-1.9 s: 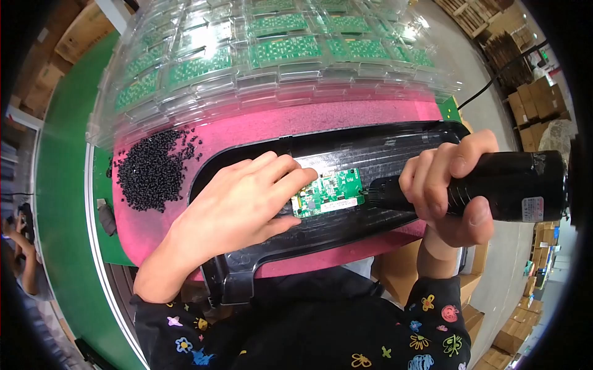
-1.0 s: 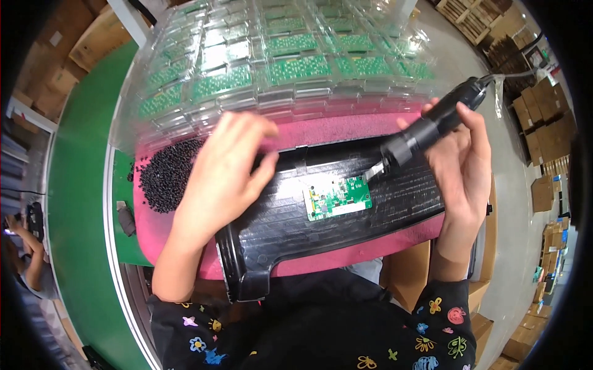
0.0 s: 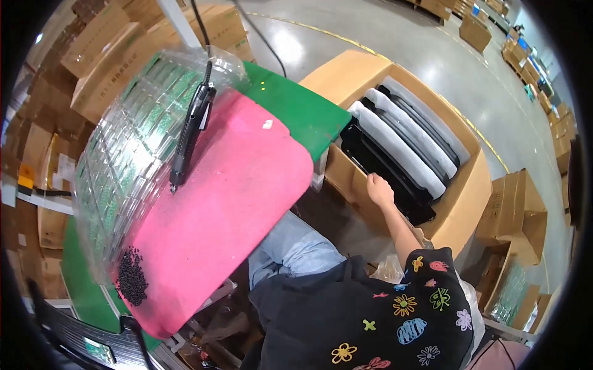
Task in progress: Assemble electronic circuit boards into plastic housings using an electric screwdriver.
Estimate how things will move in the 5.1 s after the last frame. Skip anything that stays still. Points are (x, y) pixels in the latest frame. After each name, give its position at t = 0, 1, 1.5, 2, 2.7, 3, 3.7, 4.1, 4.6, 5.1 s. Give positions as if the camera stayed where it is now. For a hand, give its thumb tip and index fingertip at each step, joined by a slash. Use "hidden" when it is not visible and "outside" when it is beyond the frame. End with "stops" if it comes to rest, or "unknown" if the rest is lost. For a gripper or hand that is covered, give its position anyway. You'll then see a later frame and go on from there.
black plastic housing with circuit board: (88, 344) outside stops
black plastic housing: (380, 176) (418, 142) (434, 127) (478, 56) (454, 34) (415, 59) (201, 222) (197, 235) (202, 240) (205, 236)
left hand: outside (109, 339)/(103, 337) (110, 250)/(102, 240) (126, 237)/(120, 225) (137, 249)/(132, 240) (144, 254)/(139, 244) (158, 235)/(152, 236) (161, 242)/(150, 235) (165, 257)/(153, 236) (114, 235)/(96, 213)
right hand: (368, 177)/(370, 175) (393, 180)/(394, 178) (447, 137)/(452, 132) (514, 53)/(522, 62) outside unknown

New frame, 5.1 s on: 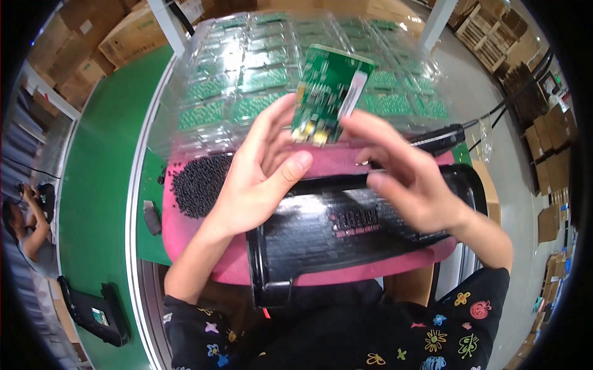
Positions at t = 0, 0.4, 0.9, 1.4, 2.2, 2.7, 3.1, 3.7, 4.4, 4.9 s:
black electric screwdriver: (426, 143) (426, 143) (426, 143) (426, 143) (426, 143) (416, 132) (432, 156) (442, 240) (430, 244) (456, 197)
green circuit board: (330, 94) (367, 182) (370, 201) (356, 222) stops
left hand: (312, 157)/(289, 97) (332, 199)/(360, 166) (330, 220)/(344, 179) (320, 244)/(329, 208) (297, 185)/(292, 171) (236, 172)/(238, 163) (309, 186)/(312, 176) (335, 221)/(342, 213) (338, 225)/(346, 216) (324, 213)/(328, 203)
right hand: (374, 177)/(352, 114) (398, 197)/(413, 148) (396, 222)/(406, 181) (385, 235)/(385, 203) (440, 186)/(459, 152) (448, 121)/(468, 103) (478, 135)/(448, 107) (511, 281)/(511, 224) (479, 303)/(492, 238) (458, 201)/(448, 167)

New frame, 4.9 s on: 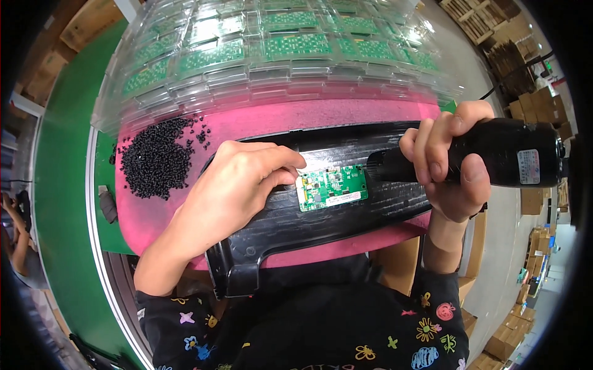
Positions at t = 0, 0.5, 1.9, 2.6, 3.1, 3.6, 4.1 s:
black electric screwdriver: (468, 157) (455, 144) (413, 167) (403, 142) (404, 141) (403, 145) (392, 120)
left hand: (292, 177)/(297, 165) (281, 192)/(310, 180) (291, 176)/(296, 158) (279, 173)/(281, 162) (276, 176)/(283, 159) (275, 182)/(286, 164) (279, 182)/(287, 163)
right hand: (475, 163)/(456, 117) (460, 147)/(438, 110) (502, 190)/(456, 110) (415, 143)/(380, 95) (410, 142)/(380, 93) (403, 154)/(372, 97) (349, 135)/(344, 98)

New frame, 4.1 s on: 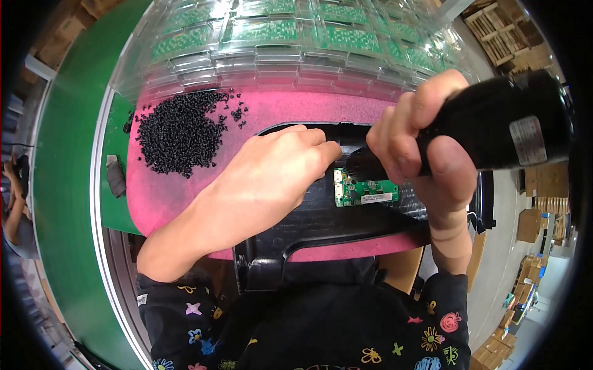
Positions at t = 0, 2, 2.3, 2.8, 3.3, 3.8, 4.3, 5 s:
black electric screwdriver: (459, 134) (459, 224) (459, 200) (483, 221) (494, 195) (489, 196) (491, 198) (451, 119)
black plastic housing: (357, 194) (357, 194) (357, 194) (357, 194) (357, 194) (357, 194) (359, 191) (398, 188)
green circuit board: (365, 188) (365, 188) (365, 188) (365, 188) (365, 188) (365, 188) (365, 188) (392, 193)
left hand: (318, 174)/(328, 156) (346, 160)/(347, 148) (337, 174)/(339, 160) (350, 206)/(359, 183) (316, 140)/(297, 92) (316, 117)/(326, 100) (312, 128)/(319, 113) (278, 150)/(292, 126)
right hand: (444, 143)/(423, 104) (413, 290)/(425, 228) (427, 263)/(419, 189) (542, 278)/(545, 213) (513, 206)/(495, 164) (510, 205)/(493, 167) (502, 218)/(484, 172) (541, 218)/(545, 204)

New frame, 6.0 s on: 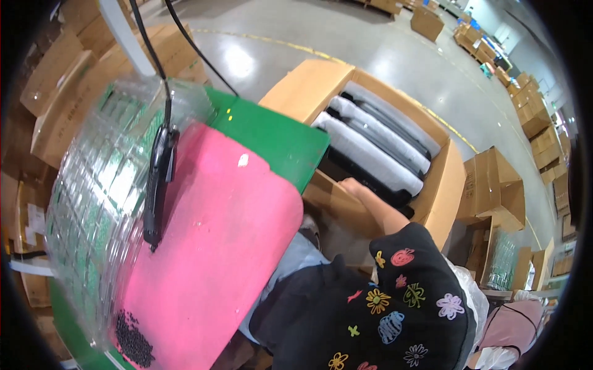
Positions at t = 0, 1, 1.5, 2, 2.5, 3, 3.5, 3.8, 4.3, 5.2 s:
black plastic housing: (361, 185) (361, 185) (346, 185) (417, 100) (218, 300) (207, 289) stops
green circuit board: hidden hidden hidden hidden hidden hidden (57, 200) (57, 200) (56, 243) (170, 292)
left hand: outside (232, 311)/(232, 306) (195, 281)/(192, 274) (223, 314)/(217, 308) (198, 369)/(185, 360) outside (250, 327)/(248, 326) (235, 334)/(232, 334) (239, 340)/(244, 337) (170, 308)/(160, 278)
right hand: (334, 184)/(338, 188) (352, 200)/(359, 183) (354, 199)/(357, 195) (433, 87)/(431, 91) (279, 230)/(275, 214) (126, 210)/(118, 200) (65, 194)/(60, 189) (67, 194)/(56, 187) (109, 256)/(67, 233) (203, 270)/(163, 255)

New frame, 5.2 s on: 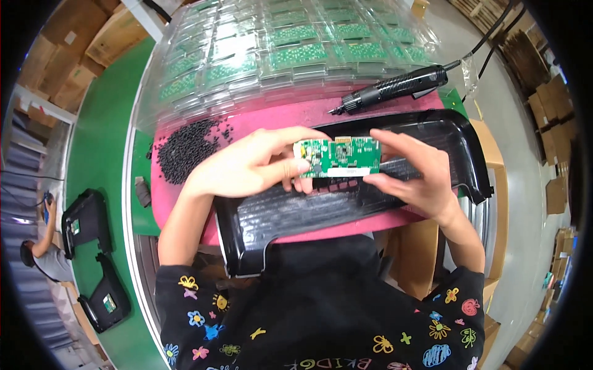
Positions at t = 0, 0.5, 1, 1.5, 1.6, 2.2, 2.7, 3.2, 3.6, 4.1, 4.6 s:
black electric screwdriver: (394, 89) (394, 89) (394, 89) (394, 89) (393, 91) (392, 57) (385, 83) (381, 96) (376, 107) (368, 109) (365, 115)
black plastic housing: (343, 190) (343, 190) (343, 190) (322, 179) (322, 181) (328, 179) (318, 164) stops
green circuit board: (337, 157) (325, 175) (324, 170) (321, 144) stops
left hand: (307, 166)/(327, 138) (296, 204)/(297, 169) (296, 197)/(298, 163) (295, 177)/(287, 154) (291, 163)/(283, 155) (284, 142)/(284, 143) (310, 160)/(316, 140) (297, 150)/(294, 142) (304, 153)/(303, 143) (305, 155)/(297, 143) (301, 166)/(293, 150)
right hand: (371, 176)/(374, 130) (361, 193)/(352, 155) (360, 186)/(353, 149) (428, 96)/(427, 65) (434, 83)/(434, 60) (426, 21)/(385, 9) (432, 37)/(398, 26) (438, 58)/(406, 44) (476, 86)/(458, 56) (470, 117)/(457, 68) (471, 127)/(459, 73)

